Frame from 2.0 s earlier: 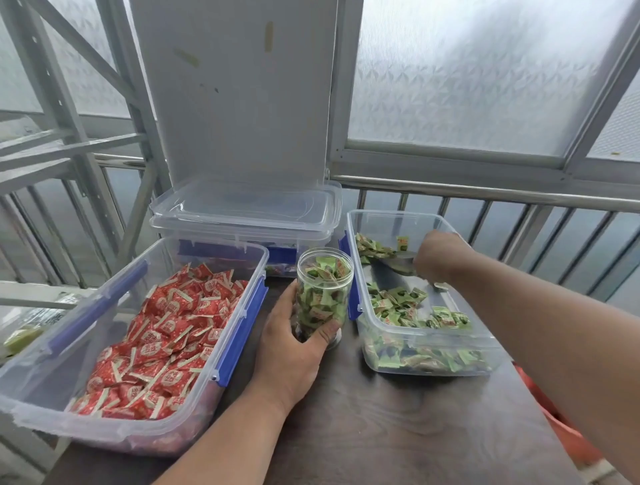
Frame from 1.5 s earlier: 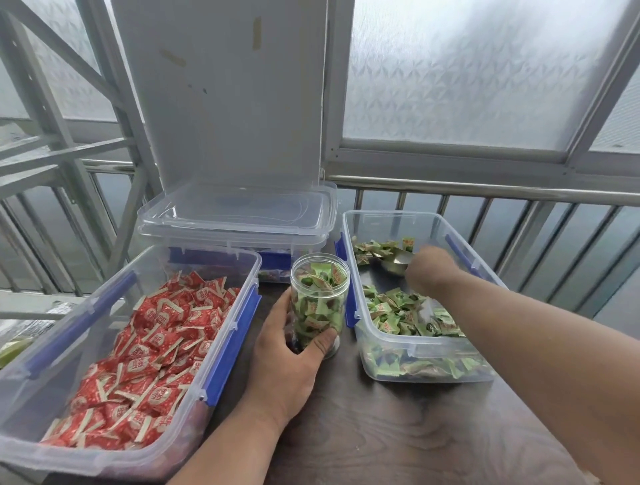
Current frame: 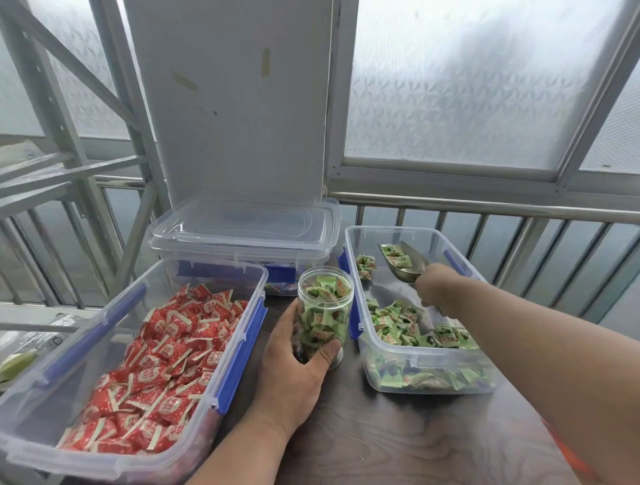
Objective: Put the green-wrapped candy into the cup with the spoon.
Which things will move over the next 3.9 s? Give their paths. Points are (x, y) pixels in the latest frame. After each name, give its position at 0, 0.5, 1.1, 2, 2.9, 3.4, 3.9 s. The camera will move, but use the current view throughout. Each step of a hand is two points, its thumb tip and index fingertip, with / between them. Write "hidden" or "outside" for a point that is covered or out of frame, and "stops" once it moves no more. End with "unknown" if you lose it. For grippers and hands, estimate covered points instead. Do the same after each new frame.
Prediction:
metal scoop: (404, 262) (390, 237) (359, 248) (378, 258) (399, 292) (385, 280) (384, 277)
clear plastic cup: (323, 314) (323, 313) (319, 316) (332, 324) (337, 318) (323, 314) (323, 313)
left hand: (340, 342)/(306, 296) (341, 343)/(310, 298) (340, 344)/(310, 303) (347, 345)/(344, 285) (348, 332)/(328, 266) (347, 338)/(301, 289) (347, 339)/(306, 293)
right hand: (422, 293)/(422, 293) (432, 253)/(427, 264) (426, 221)/(409, 226) (435, 261)/(421, 260) (450, 311)/(437, 307) (426, 282)/(416, 283) (420, 299)/(420, 304)

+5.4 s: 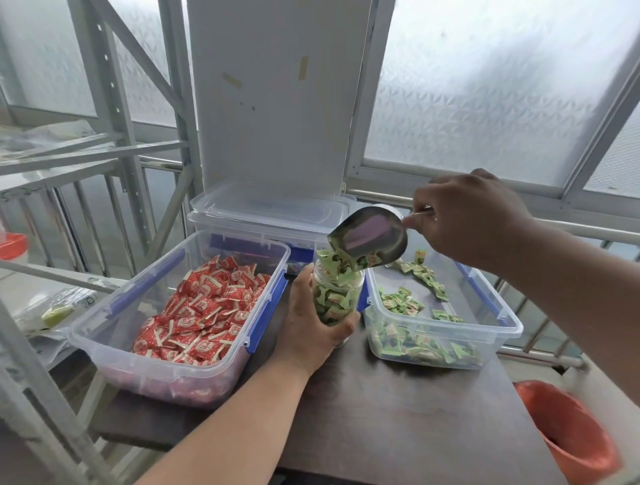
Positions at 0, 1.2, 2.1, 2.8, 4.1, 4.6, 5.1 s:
metal scoop: (370, 237) (392, 238) (447, 238) (396, 264) (396, 267) (399, 241) (368, 241)
clear plastic cup: (336, 289) (346, 297) (337, 289) stops
left hand: (358, 314)/(318, 265) (358, 289)/(345, 295) (357, 313)/(327, 282) stops
right hand: (401, 216)/(424, 220) (429, 232)/(447, 241) (468, 267)/(464, 262) (431, 285)/(420, 284) (423, 279)/(418, 286) (431, 233)/(453, 263) (396, 217)/(440, 230)

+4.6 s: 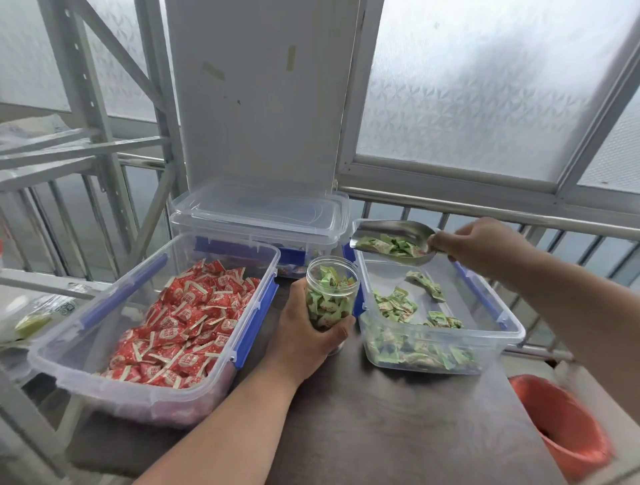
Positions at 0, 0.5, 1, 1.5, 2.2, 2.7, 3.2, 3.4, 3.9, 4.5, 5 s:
metal scoop: (395, 242) (363, 243) (376, 233) (394, 229) (395, 280) (389, 278) (382, 266) (380, 264) (391, 235) (370, 251) (365, 252)
clear plastic cup: (331, 295) (330, 297) (339, 299) (338, 299) (330, 297) (329, 295) (328, 295) (329, 297) (330, 295) (328, 300) (340, 305)
left hand: (351, 320)/(320, 284) (349, 320)/(319, 282) (350, 309)/(343, 275) (347, 310)/(339, 282) (348, 326)/(319, 280) (347, 324)/(318, 281) (347, 325)/(320, 283) (347, 326)/(320, 283) (346, 324)/(320, 281) (345, 314)/(302, 261) (348, 314)/(361, 260)
right hand: (429, 234)/(451, 264) (392, 218)/(439, 231) (412, 211)/(455, 226) (427, 221)/(456, 241) (418, 274)/(439, 290) (415, 265)/(423, 273) (401, 273)/(400, 279) (398, 284)/(398, 290) (420, 248)/(425, 268) (425, 237)/(431, 258) (415, 240)/(421, 260)

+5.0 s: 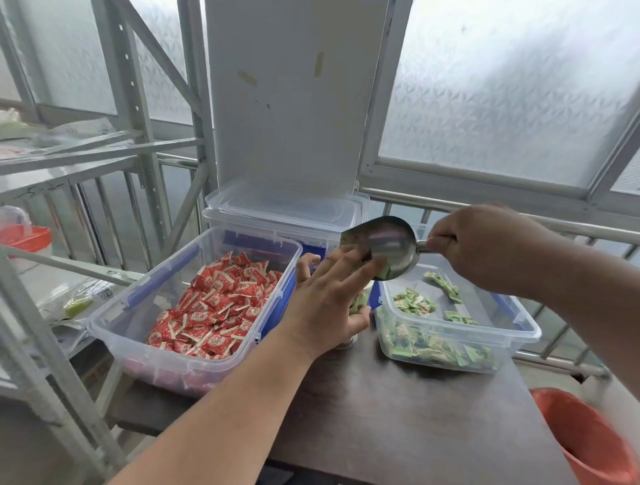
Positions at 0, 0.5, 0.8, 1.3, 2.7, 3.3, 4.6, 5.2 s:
metal scoop: (383, 247) (388, 246) (416, 201) (420, 240) (406, 275) (438, 293) (400, 262) (398, 261)
clear plastic cup: (357, 298) (353, 296) (353, 292) (354, 292) (345, 286) stops
left hand: (365, 308)/(379, 256) (362, 303)/(361, 263) (359, 305)/(355, 267) (362, 299)/(354, 296) (361, 314)/(334, 266) stops
right hand: (431, 237)/(436, 256) (444, 233)/(449, 250) (474, 203)/(479, 219) (469, 244)/(471, 257) (460, 293)/(448, 297) (482, 268)/(487, 279) (422, 254)/(430, 263) (416, 285)/(418, 289)

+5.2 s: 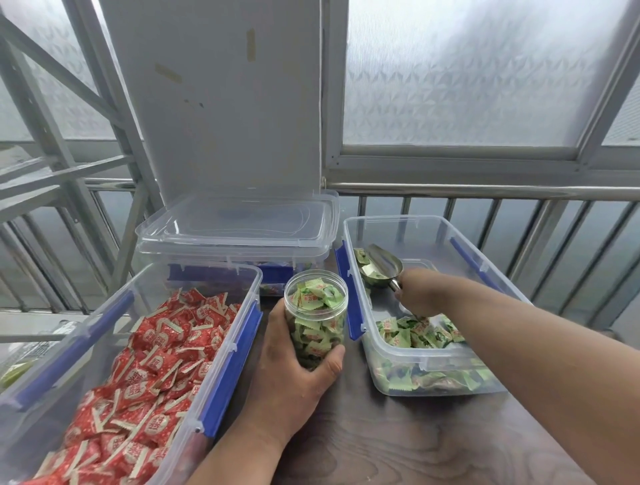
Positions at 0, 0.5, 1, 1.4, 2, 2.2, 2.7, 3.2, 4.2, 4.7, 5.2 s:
metal scoop: (381, 266) (380, 266) (390, 262) (406, 246) (359, 260) (356, 260) (362, 268) (368, 262) (464, 284) (417, 281) (415, 306)
clear plastic cup: (316, 318) (316, 317) (316, 317) (317, 321) (316, 326) (318, 329) (332, 338) (332, 340) (323, 334) (319, 329) (319, 327)
left hand: (343, 353)/(306, 297) (342, 352)/(305, 297) (342, 351)/(303, 296) (345, 352)/(301, 298) (341, 355)/(287, 305) (330, 360)/(283, 293) (343, 350)/(330, 295) (350, 342)/(347, 296) (338, 353)/(313, 292) (342, 360)/(305, 304) (341, 359)/(305, 304)
right hand: (406, 292)/(408, 295) (409, 293)/(411, 295) (439, 284)/(435, 291) (477, 270)/(466, 286) (446, 228)/(434, 242) (459, 210)/(435, 225) (482, 201)/(434, 225) (482, 192)/(451, 219) (527, 262)/(508, 258) (477, 279)/(457, 283) (452, 269)/(457, 275)

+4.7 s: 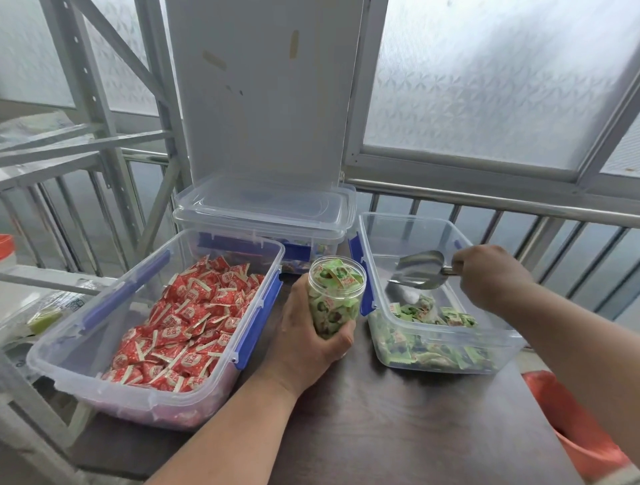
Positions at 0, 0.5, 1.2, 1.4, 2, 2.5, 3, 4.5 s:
metal scoop: (421, 270) (418, 290) (388, 259) (390, 259) (394, 236) (380, 244) (390, 242) (413, 243)
clear plastic cup: (335, 297) (335, 296) (337, 297) (337, 296) (337, 296) (347, 300) stops
left hand: (352, 325)/(324, 275) (351, 325)/(325, 275) (352, 325)/(325, 276) (352, 324)/(325, 273) (355, 321)/(315, 266) (354, 308)/(353, 262) (356, 304)/(365, 260) (356, 301)/(350, 288)
right hand: (474, 272)/(456, 275) (453, 260)/(457, 266) (406, 286)/(408, 276) (417, 274)/(411, 278) (457, 241)/(447, 247) (443, 240)/(432, 245) (456, 232)/(444, 241) (460, 261)/(447, 262)

